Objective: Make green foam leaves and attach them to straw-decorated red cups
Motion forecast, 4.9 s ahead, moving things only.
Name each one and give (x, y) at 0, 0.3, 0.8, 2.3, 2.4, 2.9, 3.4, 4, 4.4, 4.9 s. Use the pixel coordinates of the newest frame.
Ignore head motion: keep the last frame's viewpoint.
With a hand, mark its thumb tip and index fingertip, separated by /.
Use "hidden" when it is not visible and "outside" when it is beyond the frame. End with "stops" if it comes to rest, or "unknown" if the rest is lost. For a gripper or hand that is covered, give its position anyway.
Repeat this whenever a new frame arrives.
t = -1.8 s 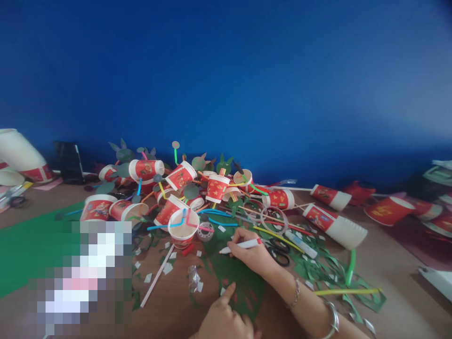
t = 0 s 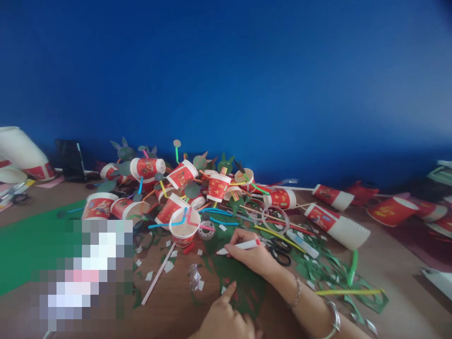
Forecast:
white marker with red end: (239, 247) (241, 243) (247, 244) stops
right hand: (226, 246)/(232, 250) (226, 242)/(226, 243) (232, 239)/(242, 247) stops

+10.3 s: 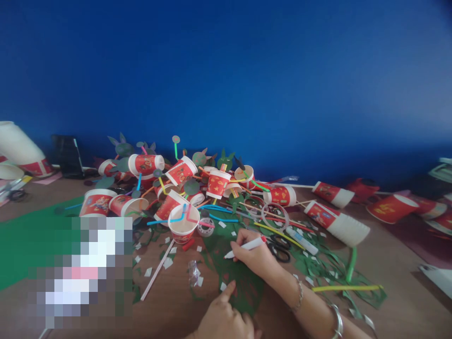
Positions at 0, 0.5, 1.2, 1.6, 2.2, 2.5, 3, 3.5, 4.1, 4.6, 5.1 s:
left hand: (258, 331)/(237, 328) (257, 330)/(237, 329) (258, 320)/(237, 320) (252, 310)/(236, 308) (251, 310)/(236, 308) (252, 311)/(236, 309) (252, 311)/(235, 309) (252, 311)/(236, 310) (254, 310)/(236, 309) (255, 313)/(237, 310) (252, 310)/(237, 310)

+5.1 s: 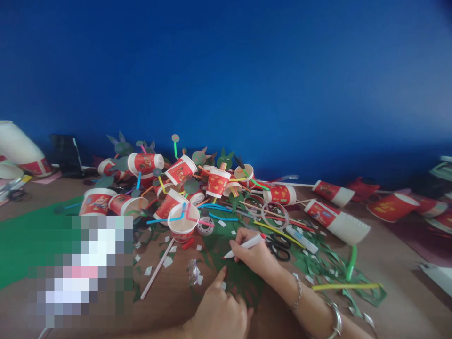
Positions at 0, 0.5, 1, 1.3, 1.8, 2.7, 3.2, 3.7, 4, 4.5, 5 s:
white marker with red end: (244, 247) (244, 247) (245, 246) (245, 245) (245, 247) (244, 247) (244, 245) (244, 245) (244, 246) (252, 234) (262, 226)
left hand: (252, 309)/(237, 308) (253, 310)/(237, 309) (253, 310)/(236, 308) (253, 310)/(236, 311) (253, 310)/(238, 309) (252, 310)/(237, 308) (249, 311)/(236, 311) (252, 311)/(237, 311) (264, 332)/(239, 329) outside (266, 337)/outside
right hand: (231, 242)/(239, 250) (230, 244)/(238, 251) (232, 243)/(240, 251) (232, 241)/(239, 249) (230, 244)/(239, 251) (231, 242)/(239, 250) (231, 241)/(238, 249) (230, 241)/(238, 249) (230, 241)/(238, 249) (239, 225)/(247, 238) (250, 217)/(254, 228)

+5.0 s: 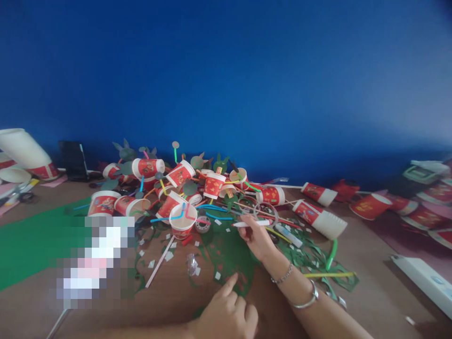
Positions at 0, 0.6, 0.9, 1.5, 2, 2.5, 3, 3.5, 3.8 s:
white marker with red end: (253, 223) (267, 222) (271, 232) (269, 227) (282, 216) (282, 222) (252, 223) (214, 248) (194, 252)
left hand: (255, 318)/(243, 320) (228, 245)/(229, 246) (223, 241)/(222, 252) (219, 243)/(222, 246) (219, 241)/(215, 253) (214, 244)/(219, 247) (218, 262)/(228, 268) (230, 307)/(215, 315) (229, 308)/(210, 315)
right hand: (242, 215)/(246, 225) (252, 212)/(256, 217) (260, 217)/(262, 232) (256, 223)/(254, 218) (266, 204)/(263, 210) (269, 218)/(266, 215) (247, 228)/(239, 219) (208, 251)/(202, 246) (189, 248)/(187, 249)

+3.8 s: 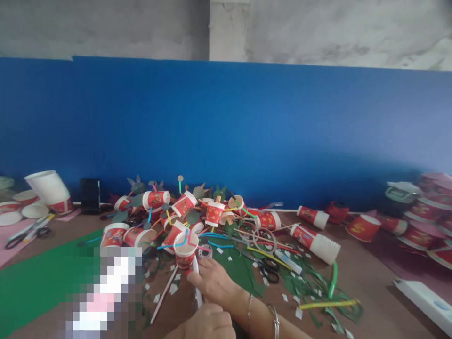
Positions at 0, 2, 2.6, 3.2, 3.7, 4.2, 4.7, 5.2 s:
white marker with red end: (197, 282) (253, 278) (251, 251) stops
dark green foam piece: (237, 270) (237, 270) (237, 270) (233, 281) (231, 278) (230, 279) (230, 278) (229, 275)
black-handled scissors: (268, 269) (268, 269) (268, 269) (278, 274) (307, 335) (273, 328) (270, 320) (267, 303)
red marker cap: hidden (225, 277) (230, 245) stops
left hand: (232, 338)/outside (218, 272)/(223, 283) (231, 304)/(226, 299) (229, 330)/(232, 326) (228, 324)/(231, 322) (227, 323)/(232, 322) (229, 323)/(233, 328) (225, 315)/(231, 319)
right hand: (193, 279)/(191, 281) (235, 270)/(231, 280) (261, 262)/(257, 262) (277, 281)/(268, 266) (292, 327)/outside (260, 308)/(261, 331) (257, 303)/(257, 326) (257, 299)/(259, 315)

